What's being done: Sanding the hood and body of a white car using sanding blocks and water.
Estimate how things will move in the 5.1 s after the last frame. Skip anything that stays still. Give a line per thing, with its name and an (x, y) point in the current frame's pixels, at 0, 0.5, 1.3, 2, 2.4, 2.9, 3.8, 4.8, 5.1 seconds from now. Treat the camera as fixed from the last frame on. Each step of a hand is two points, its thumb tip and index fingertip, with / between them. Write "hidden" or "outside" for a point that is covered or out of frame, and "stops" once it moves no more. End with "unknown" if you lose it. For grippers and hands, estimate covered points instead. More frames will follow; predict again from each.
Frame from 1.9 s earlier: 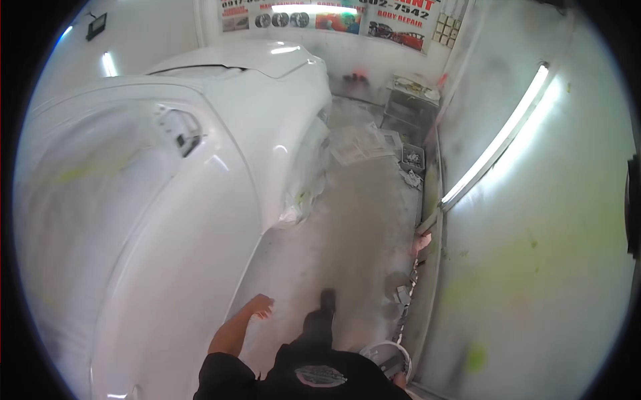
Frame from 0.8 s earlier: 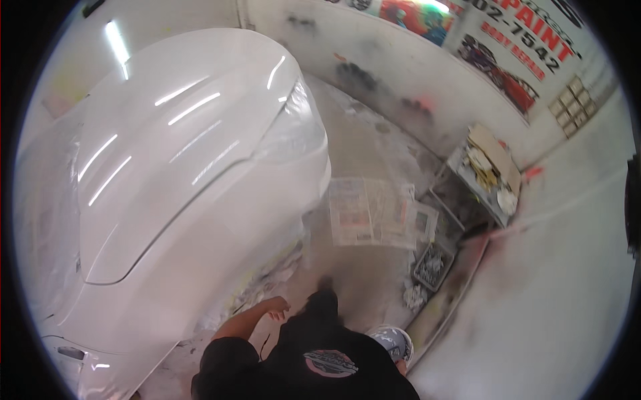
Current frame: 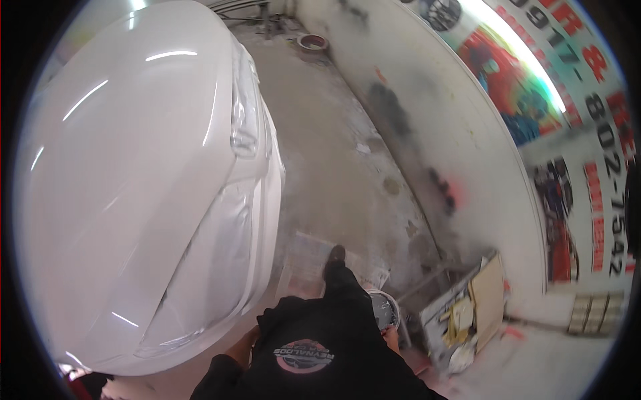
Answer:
white plastic bucket: (381, 310) (393, 218) (355, 96) (286, 63) (240, 54) (228, 74) stops
dark sanding block: hidden hidden hidden (277, 62) (229, 52) (222, 73) stops
left hand: (269, 332)/(270, 332) (305, 257)/(304, 257) (271, 83)/(274, 90) (256, 79)/(262, 81) (258, 58)/(260, 61) (309, 12)/(308, 15) (278, 35)/(279, 40) outside outside
right hand: (380, 335)/(384, 333) (413, 215)/(410, 217) (361, 89)/(363, 91) (286, 53)/(290, 55) (244, 44)/(247, 45) (229, 65)/(230, 67) (241, 33)/(239, 37) outside outside

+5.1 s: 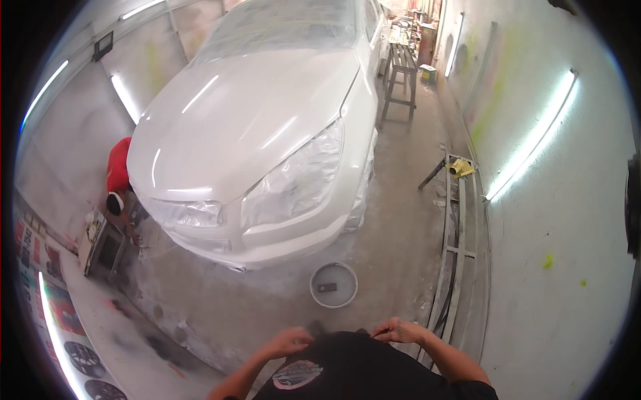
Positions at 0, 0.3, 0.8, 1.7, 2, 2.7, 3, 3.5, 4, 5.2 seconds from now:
left hand: (310, 346)/(316, 339) (306, 339)/(311, 334) (309, 336)/(310, 332) (320, 345)/(320, 345) (319, 346)/(318, 350) (335, 292)/(331, 292) (333, 301)/(332, 305) (335, 301)/(334, 305) (338, 291)/(339, 291) (328, 287)/(328, 286)
right hand: (379, 339)/(375, 339) (368, 332)/(362, 327) (360, 327)/(359, 324) (377, 357)/(373, 356) (371, 345)/(369, 349) (384, 320)/(385, 316) (388, 318)/(389, 314) (387, 317)/(388, 313) (380, 326)/(380, 322) (353, 291)/(346, 288)

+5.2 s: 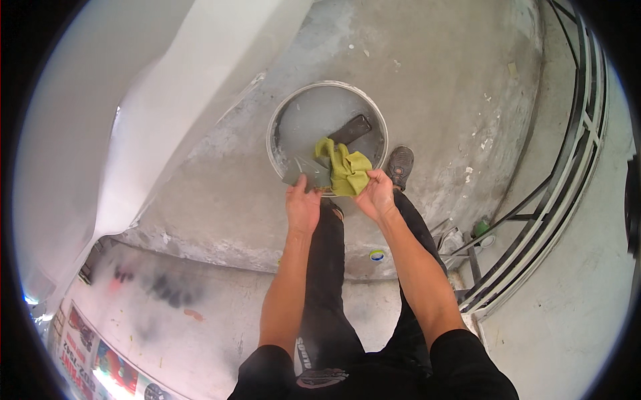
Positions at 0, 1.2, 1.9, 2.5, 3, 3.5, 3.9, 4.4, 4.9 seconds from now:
dark sanding block: (351, 130) (351, 130) (351, 130) (351, 130) (295, 153) (332, 178) (402, 323) hidden hidden
folded gray sandpaper with yellow backing: (312, 173) (305, 165) (338, 168) (321, 182) (298, 187) (302, 185) outside hidden hidden
crumpled yellow and gray sandpaper: (346, 168) (341, 168) (347, 182) (356, 165) hidden hidden hidden hidden hidden
left hand: (304, 177)/(304, 163) (313, 173)/(319, 165) (326, 186)/(328, 175) (310, 183)/(311, 176) (288, 190)/(293, 194) (301, 193)/(303, 196) (333, 375)/(348, 348) unknown
right hand: (370, 169)/(350, 159) (357, 177)/(352, 162) (335, 197)/(335, 190) (368, 172)/(362, 169) (308, 152)/(308, 132) (337, 174)/(332, 150) (377, 387)/(390, 345) unknown

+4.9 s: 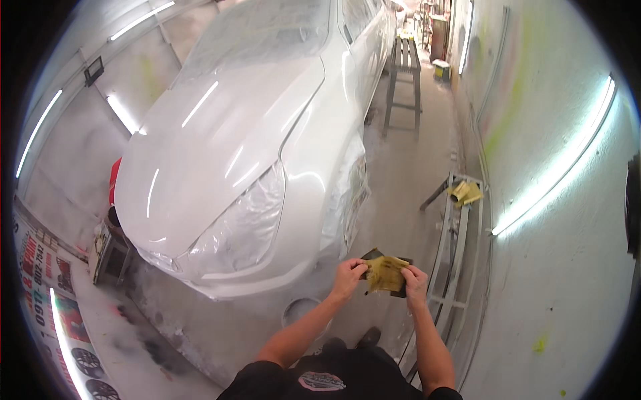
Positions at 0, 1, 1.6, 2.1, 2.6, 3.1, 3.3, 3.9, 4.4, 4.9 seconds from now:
dark sanding block: (400, 280) (380, 196) (380, 173) (400, 176) (417, 171) (413, 163) (416, 166) (403, 151) (396, 148) (391, 143)
folded gray sandpaper with yellow backing: (371, 262) (247, 82) (236, 95) (242, 96) (243, 100) (261, 92) stops
yellow-backed sandpaper sheet: (386, 274) (369, 205) (366, 183) (379, 189) (394, 180) (392, 165) (390, 168) (393, 153) (381, 157) (377, 150)
left hand: (369, 265)/(372, 264) (248, 88)/(248, 82) (226, 99)/(226, 95) (231, 99)/(232, 96) (230, 98)/(226, 91) (384, 161)/(381, 161) (382, 163)/(385, 167) (387, 154)/(389, 153) (376, 152)/(378, 152) (374, 149)/(371, 145)
right hand: (405, 270)/(401, 273) (389, 196)/(391, 202) (385, 173)/(385, 178) (395, 181)/(393, 185) (410, 174)/(407, 178) (409, 163)/(404, 166) (408, 167)/(404, 170) (401, 162)/(399, 153) (395, 151)/(396, 141) (392, 145)/(388, 140)

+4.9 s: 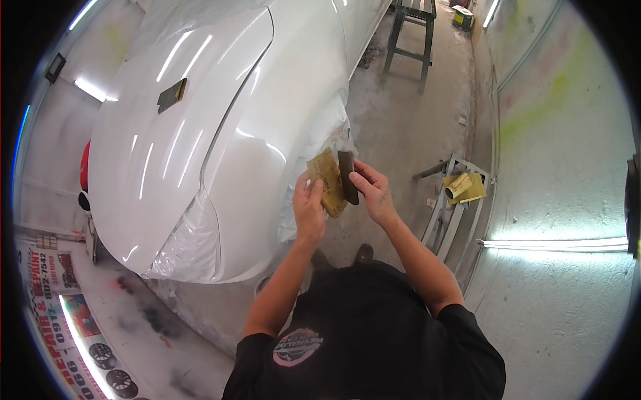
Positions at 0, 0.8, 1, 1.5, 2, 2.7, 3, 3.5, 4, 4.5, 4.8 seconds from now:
dark sanding block: (348, 177) (318, 179) (313, 170) (319, 186) (287, 177) (246, 133) (229, 77) (249, 56) (239, 71) (221, 83) (271, 27)
yellow-backed sandpaper sheet: (327, 182) (322, 174) (314, 167) (316, 178) (284, 168) (246, 126) (230, 70) (250, 49) (240, 64) (221, 76) (272, 21)
left hand: (321, 182)/(321, 170) (320, 185)/(317, 165) (321, 187)/(311, 164) (328, 190)/(304, 167) (297, 186)/(276, 161) (217, 107)/(213, 87) (175, 102)/(175, 89) (180, 97)/(182, 87) (175, 107)/(178, 94) (170, 109)/(173, 97) unknown
right hand: (350, 178)/(349, 160) (329, 180)/(326, 162) (326, 180)/(319, 166) (322, 180)/(317, 166) (284, 176)/(284, 155) (235, 129)/(249, 112) (220, 81)/(233, 65) (233, 59)/(244, 48) (231, 73)/(239, 63) (227, 68)/(235, 57) (258, 30)/(267, 24)

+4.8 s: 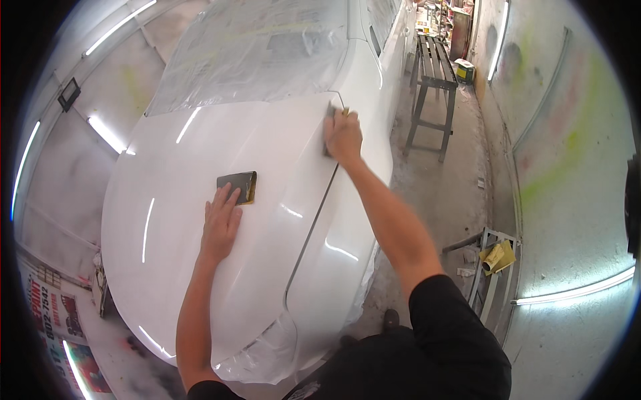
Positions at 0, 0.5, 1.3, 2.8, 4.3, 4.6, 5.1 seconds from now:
dark sanding block: (335, 128) (305, 162) (308, 155) (334, 120) (335, 121) (311, 148) (329, 113)
yellow-backed sandpaper sheet: (337, 120) (304, 151) (307, 145) (335, 111) (335, 112) (309, 138) (328, 102)
right hand: (321, 130)/(328, 122) (305, 155)/(312, 141) (311, 147)/(315, 134) (323, 119)/(332, 111) (321, 124)/(328, 118) (308, 141)/(313, 129) (323, 115)/(327, 108)

